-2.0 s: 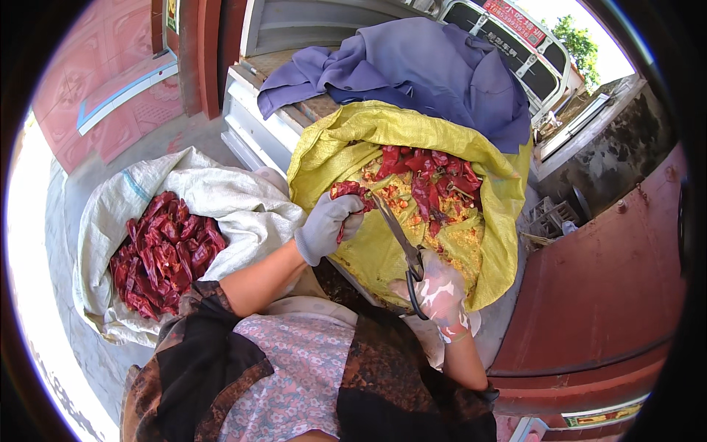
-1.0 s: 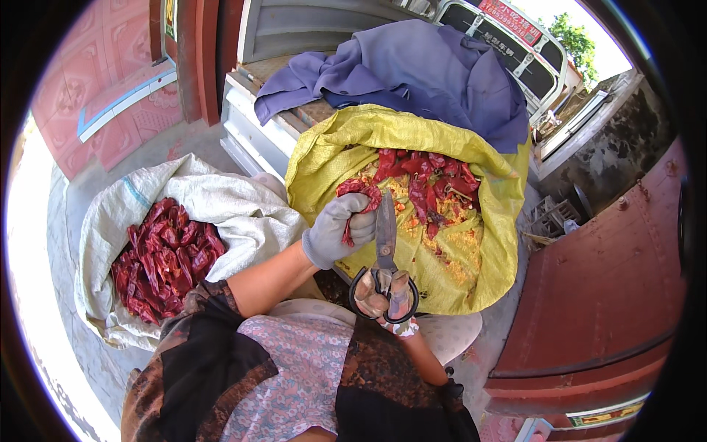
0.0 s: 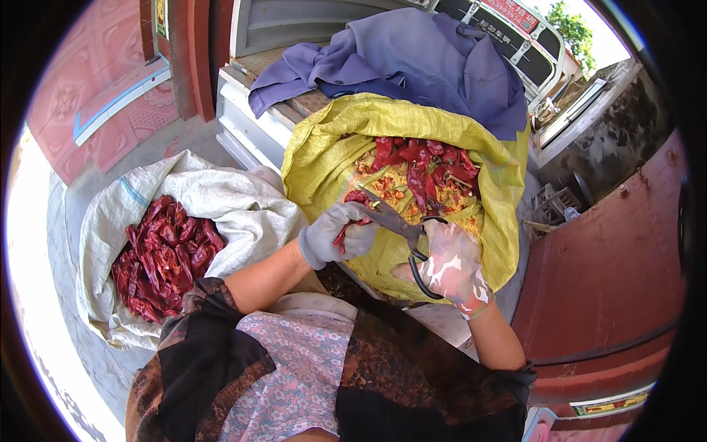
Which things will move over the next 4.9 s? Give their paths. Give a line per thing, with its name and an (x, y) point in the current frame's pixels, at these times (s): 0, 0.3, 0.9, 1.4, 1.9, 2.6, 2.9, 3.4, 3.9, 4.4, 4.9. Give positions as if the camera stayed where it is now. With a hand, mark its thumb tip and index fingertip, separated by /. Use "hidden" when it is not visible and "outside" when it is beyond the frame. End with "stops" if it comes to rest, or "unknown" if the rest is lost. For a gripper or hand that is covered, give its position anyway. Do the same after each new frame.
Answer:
black-handled scissors: (409, 233) (413, 237) (408, 257) (411, 257) (413, 247) (437, 254) (476, 253) (483, 237) stops
bunch of dried red chilies: (353, 210) (356, 217) (359, 220) (362, 216) (358, 210) (338, 223) (318, 223) (323, 233) (341, 236) (366, 219) (377, 228)
left hand: (363, 211)/(343, 229) (366, 220)/(353, 238) (367, 221)/(362, 239) (368, 219)/(345, 235) (362, 212)/(354, 230) (327, 248)/(347, 231) (321, 233)/(337, 233) (321, 251)/(343, 235) (347, 260)/(360, 249) (375, 234)/(386, 229) (389, 260)/(395, 237)
right hand: (396, 276)/(431, 241) (402, 281)/(437, 243) (396, 279)/(415, 272) (430, 258)/(396, 296) (397, 281)/(419, 251) (416, 268)/(437, 273) (462, 273)/(489, 264) (476, 246)/(491, 249) (434, 215)/(435, 187) (462, 204)/(459, 184) (418, 243)/(413, 226)

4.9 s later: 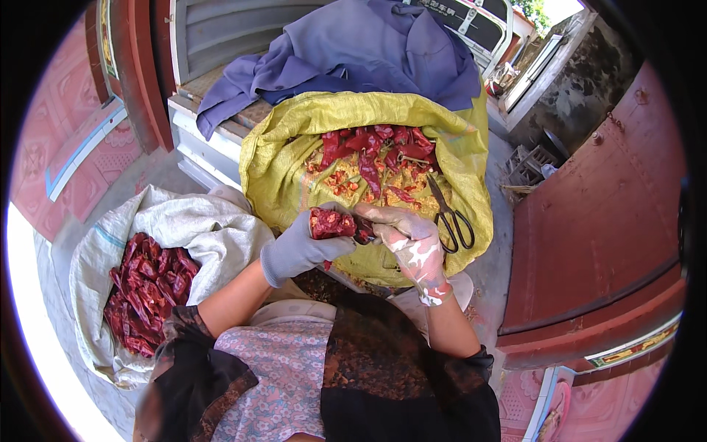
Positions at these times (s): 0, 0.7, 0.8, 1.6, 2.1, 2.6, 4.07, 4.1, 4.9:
bunch of dried red chilies: (331, 224) (326, 221) (324, 221) (322, 222) (322, 220) (329, 218) (333, 209) (333, 207) (339, 226)
left hand: (349, 254)/(352, 230) (347, 241)/(349, 231) (344, 242)/(349, 226) (337, 221)/(342, 232) (330, 215)/(348, 213) (341, 213)/(357, 208) (350, 220)/(356, 199) (351, 220)/(357, 199) (351, 259)/(358, 249)
right hand: (376, 231)/(367, 216) (356, 225)/(354, 218) (359, 218)/(354, 218) (415, 198)/(417, 194) (408, 208)/(410, 197) (399, 211)/(406, 206) (364, 214)/(365, 198) (365, 212)/(366, 197) (367, 209)/(365, 214)

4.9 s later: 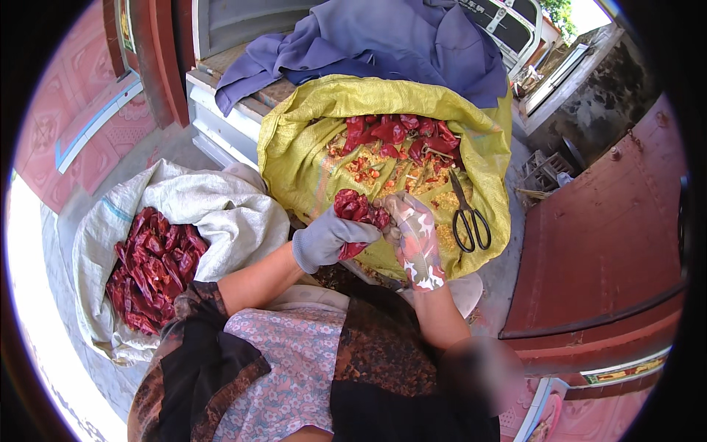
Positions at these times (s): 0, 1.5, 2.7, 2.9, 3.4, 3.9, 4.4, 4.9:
left hand: (368, 248)/(376, 239) (422, 309)/(438, 305) (322, 356)/(338, 364) (310, 358)/(335, 366) (351, 341)/(357, 346) (375, 143)/(370, 124) (389, 138)/(384, 131) (393, 151)/(390, 144)
right hand: (390, 199)/(387, 204) (408, 338)/(410, 336) (411, 394)/(406, 391) (398, 370)/(393, 356) (404, 348)/(418, 347) (415, 359)/(423, 355) (431, 389)/(436, 384) (440, 390)/(444, 385)

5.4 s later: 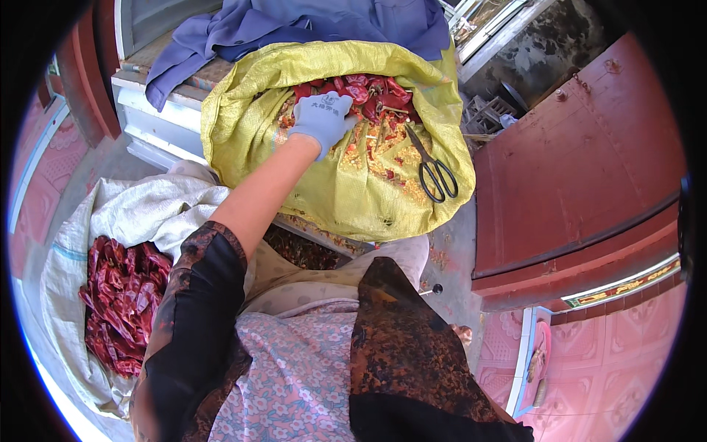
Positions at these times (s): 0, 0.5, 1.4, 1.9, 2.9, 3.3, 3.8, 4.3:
small red chili piece: hidden hidden hidden hidden (362, 136) (367, 137) (368, 148) (364, 161)
left hand: (349, 115)/(342, 107) (349, 119)/(344, 110) (335, 109)/(332, 102) (320, 119)/(326, 108) (354, 152)/(339, 113) (360, 153)/(347, 153) (366, 159)/(349, 161) (386, 171)/(383, 165)
right hand: (441, 332)/(441, 327) (483, 321)/(482, 318) (420, 313)/(415, 288) (442, 271)/(439, 256) (373, 141)/(374, 124) (378, 145)/(375, 125) (377, 140)/(372, 140) (371, 154)/(368, 147)

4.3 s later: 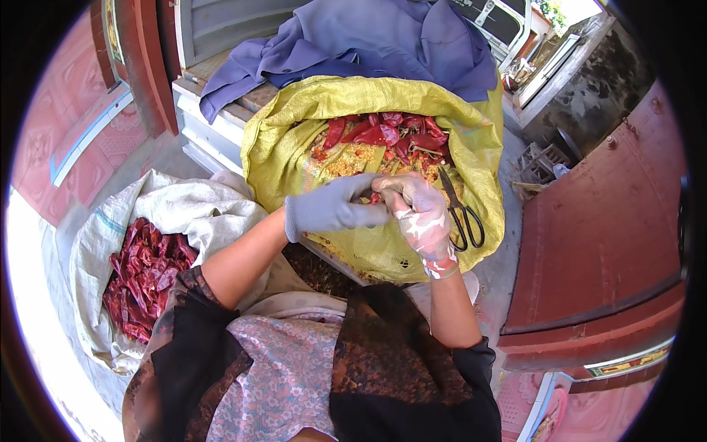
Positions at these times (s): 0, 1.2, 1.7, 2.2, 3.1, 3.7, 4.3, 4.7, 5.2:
small red chili piece: (376, 198) hidden (379, 198) (356, 214) hidden hidden hidden hidden hidden
long dried red chili: hidden hidden hidden hidden hidden (378, 138) (382, 147) (386, 154) (381, 162)
left hand: (393, 210)/(395, 204) (391, 214)/(382, 217) (384, 212)/(371, 210) (352, 226)/(348, 227) (177, 201)/(168, 184) (399, 154)/(395, 145) (386, 160)/(389, 159) (395, 167)/(403, 151) (400, 161)/(399, 151)
right hand: (385, 192)/(383, 185) (392, 189)/(389, 197) (391, 183)/(386, 200) (395, 168)/(392, 181) (391, 129)/(394, 124) (393, 146)/(388, 133) (428, 296)/(440, 285) (416, 341)/(423, 328) (420, 348)/(425, 343)

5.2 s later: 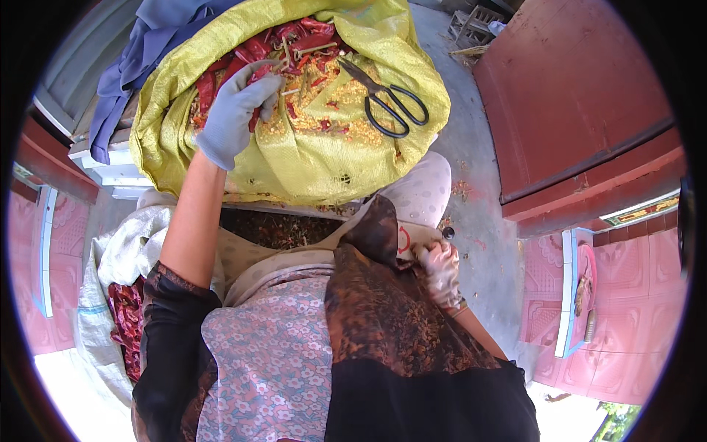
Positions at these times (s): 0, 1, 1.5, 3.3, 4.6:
long dried red chili: (261, 88) (256, 107) (248, 109) hidden hidden
black smartphone: hidden (463, 176) (460, 196) (131, 139) (104, 102)
left hand: (277, 75)/(278, 66) (267, 72)/(280, 72) (249, 78)/(267, 82) (306, 94)/(308, 77) (316, 144)/(327, 135)
right hand: (415, 257)/(419, 250) (468, 190)/(459, 183) (492, 181)/(458, 162) (210, 25)/(152, 79) (110, 69)/(120, 65)

